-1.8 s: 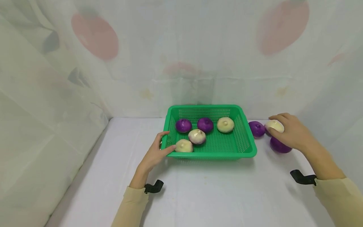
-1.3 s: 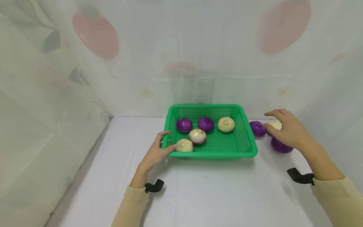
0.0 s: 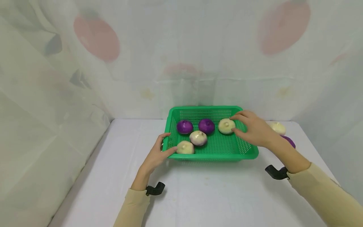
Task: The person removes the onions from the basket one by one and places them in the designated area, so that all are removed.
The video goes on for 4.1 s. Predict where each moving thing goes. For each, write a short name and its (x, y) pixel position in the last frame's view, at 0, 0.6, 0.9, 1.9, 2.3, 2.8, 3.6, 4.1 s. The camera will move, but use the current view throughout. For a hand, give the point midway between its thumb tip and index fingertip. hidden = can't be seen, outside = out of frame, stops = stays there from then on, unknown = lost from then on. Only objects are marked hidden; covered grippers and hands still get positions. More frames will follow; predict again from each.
white onion with purple tinge: (198, 138) (198, 138) (198, 138) (198, 138) (197, 138) (198, 138) (207, 137) (215, 135)
right hand: (228, 126) (211, 130) (205, 132) (192, 139) (190, 140) (191, 142) (200, 140) (210, 139)

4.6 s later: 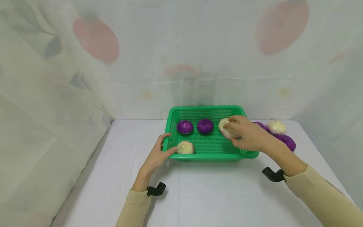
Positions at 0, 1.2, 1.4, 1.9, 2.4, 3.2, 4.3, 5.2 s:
white onion with purple tinge: (230, 131) (261, 125) (262, 128) (262, 138) (263, 144) stops
right hand: (226, 134) (257, 127) (258, 130) (255, 140) (255, 144) (254, 145) (255, 136) (245, 142)

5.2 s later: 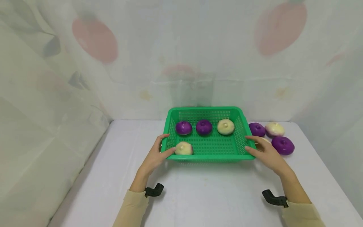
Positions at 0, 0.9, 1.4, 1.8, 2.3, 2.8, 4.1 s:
left hand: (168, 142) (167, 141) (167, 141) (166, 139) (170, 137) (181, 134) (204, 121)

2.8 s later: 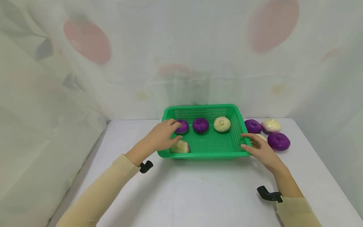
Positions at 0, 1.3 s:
left hand: (177, 133) (200, 120)

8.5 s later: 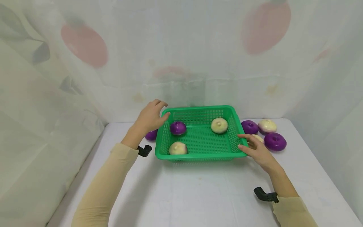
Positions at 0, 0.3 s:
left hand: (164, 110) (172, 108)

